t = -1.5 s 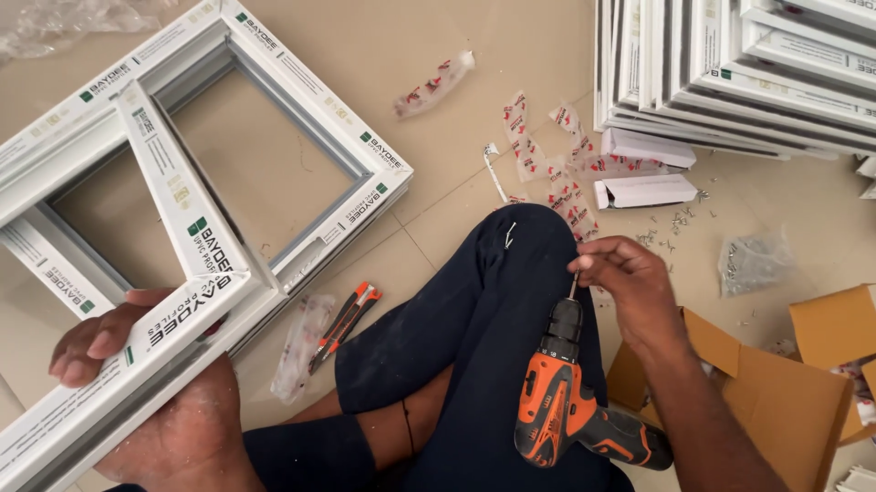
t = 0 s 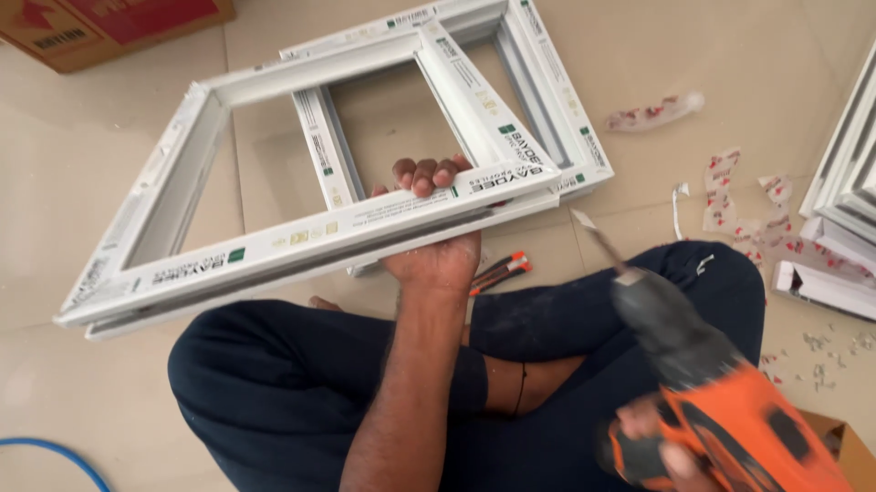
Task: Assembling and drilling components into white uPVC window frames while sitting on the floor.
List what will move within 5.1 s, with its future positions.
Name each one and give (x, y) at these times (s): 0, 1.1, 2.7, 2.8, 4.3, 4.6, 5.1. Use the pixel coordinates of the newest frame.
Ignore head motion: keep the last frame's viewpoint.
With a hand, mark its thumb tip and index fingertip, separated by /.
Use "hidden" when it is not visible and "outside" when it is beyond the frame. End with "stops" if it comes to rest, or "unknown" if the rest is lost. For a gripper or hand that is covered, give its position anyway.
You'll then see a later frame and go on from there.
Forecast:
white uPVC window sash frame: (322, 243) (315, 240) (304, 238) (303, 237) (337, 234) (325, 233) (320, 231)
orange and black cordless drill: hidden (671, 370) hidden hidden (770, 422) (659, 458) (676, 448)
left hand: (386, 181)/(405, 186) (383, 186)/(409, 190) (382, 183)/(415, 194) (383, 184)/(416, 194) (397, 191)/(427, 191) (406, 186)/(432, 188) (405, 177)/(421, 189)

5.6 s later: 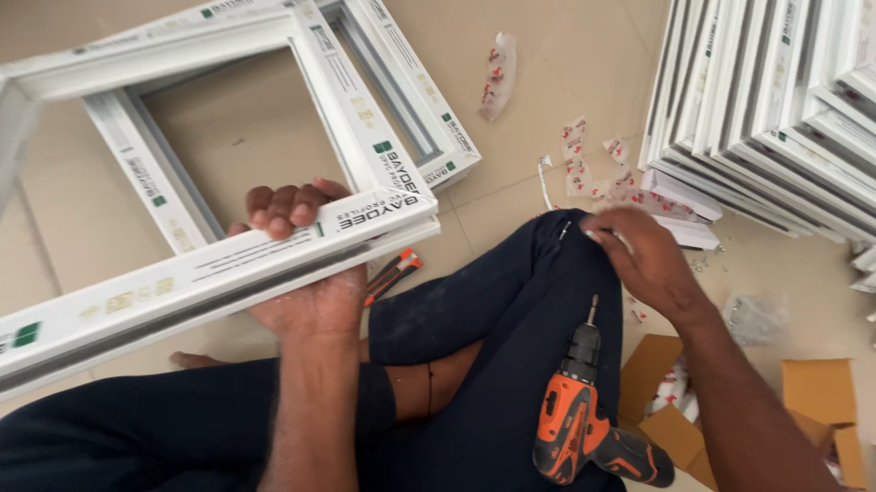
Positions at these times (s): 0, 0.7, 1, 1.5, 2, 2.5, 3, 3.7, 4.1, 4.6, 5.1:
white uPVC window sash frame: (130, 307) (128, 301) (128, 298) (140, 293) (168, 283) (175, 287) (182, 249) (174, 239) (169, 245) (163, 237) (166, 261)
orange and black cordless drill: (572, 418) (572, 418) (572, 418) (576, 417) (624, 410) (543, 393) (486, 417) (447, 402) (416, 418) (398, 429) (639, 396)
small silver screw: hidden (602, 294) (601, 295) (604, 289) (521, 238) (428, 220) (410, 224) hidden hidden hidden hidden
left hand: (239, 218)/(258, 230) (228, 209)/(256, 224) (232, 207)/(258, 225) (243, 213)/(260, 215) (242, 204)/(276, 218) (241, 213)/(295, 220) (246, 201)/(303, 200) (244, 196)/(296, 198) (234, 200)/(286, 200) (234, 206)/(290, 205) (254, 200)/(272, 194)
right hand: (594, 243)/(587, 235) (611, 289)/(600, 265) (607, 287)/(598, 262) (596, 453)/(602, 391) (593, 456)/(596, 430) (530, 402)/(534, 370) (521, 403)/(527, 349) (526, 390)/(523, 346) (511, 373)/(515, 328) (537, 335)/(531, 273) (635, 429)/(651, 363)

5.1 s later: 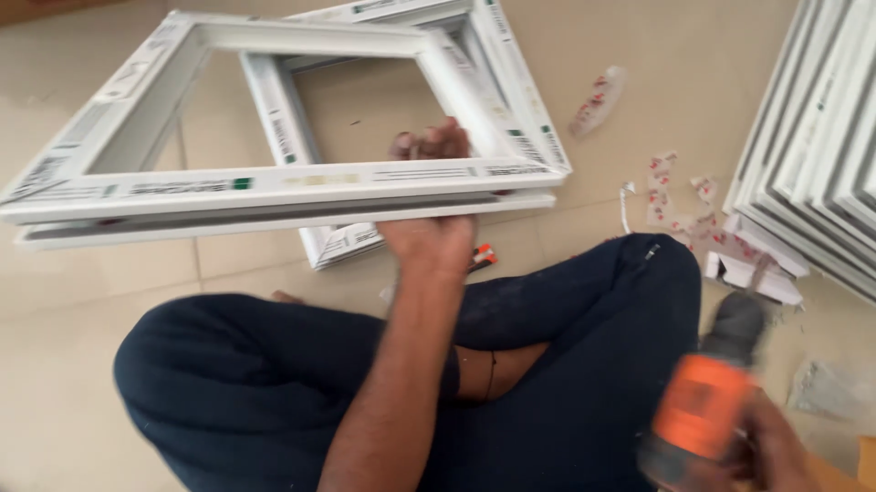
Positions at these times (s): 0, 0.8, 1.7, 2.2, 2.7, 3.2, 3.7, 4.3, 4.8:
white uPVC window sash frame: (315, 187) (358, 182) (473, 176) (479, 177) (488, 191) (486, 187) (489, 187) (482, 176) (503, 171)
orange and black cordless drill: (705, 403) hidden hidden (621, 429) (621, 429) (621, 429) (621, 429) (617, 417) (602, 413)
small silver screw: hidden hidden hidden hidden hidden hidden (664, 317) (653, 297) (565, 267)
left hand: (391, 152)/(411, 148) (347, 161)/(385, 136) (203, 185)/(261, 157) (202, 181)/(289, 142) (223, 184)/(286, 188) (221, 184)/(288, 176) (227, 184)/(298, 175) (214, 173)/(297, 135) (245, 170)/(295, 134)
right hand: (683, 448)/(712, 384) (376, 243)/(327, 151) (534, 203)/(488, 135) (684, 229)/(724, 178) (659, 262)/(651, 250) (675, 280)/(671, 268) (666, 303)/(667, 293) (671, 411)/(686, 384) unknown

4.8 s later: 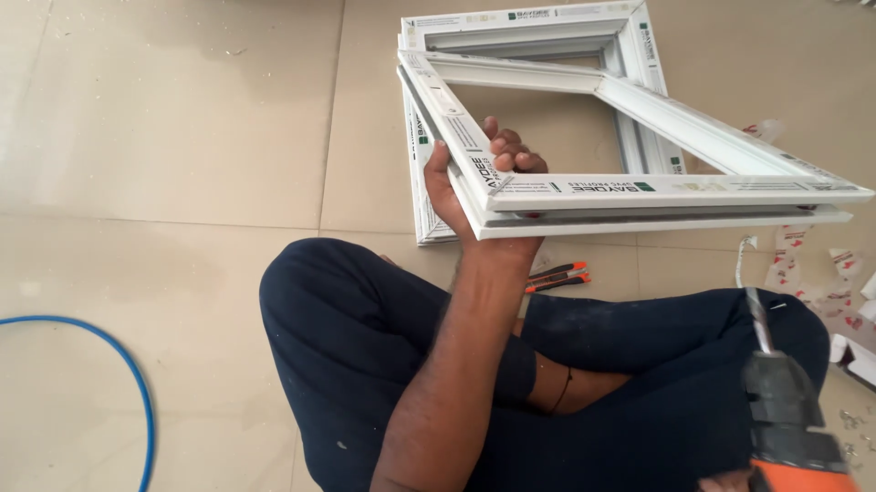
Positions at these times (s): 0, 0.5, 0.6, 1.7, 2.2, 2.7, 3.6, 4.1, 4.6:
white uPVC window sash frame: (671, 194) (688, 204) (687, 204) (663, 202) (656, 201) (648, 201) (669, 213) (664, 197) (639, 195)
orange and black cordless drill: (708, 448) (717, 415) (718, 409) (747, 387) (714, 385) (668, 373) (637, 364) hidden hidden
small silver screw: (674, 307) (574, 239) (560, 229) (576, 219) (576, 214) hidden hidden hidden hidden
left hand: (438, 147)/(487, 127) (455, 155)/(500, 132) (454, 154)/(500, 133) (446, 156)/(488, 139) (451, 150)/(490, 138) (448, 149)/(487, 140) (455, 158)/(490, 147) (444, 151)/(485, 130) (436, 146)/(508, 133)

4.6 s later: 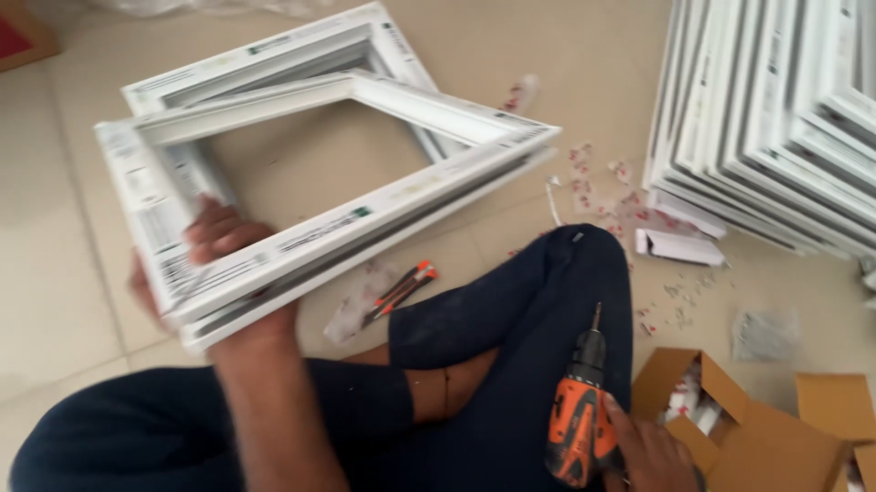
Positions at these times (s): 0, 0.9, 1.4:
small silver screw: (576, 236) (602, 275) (616, 296)

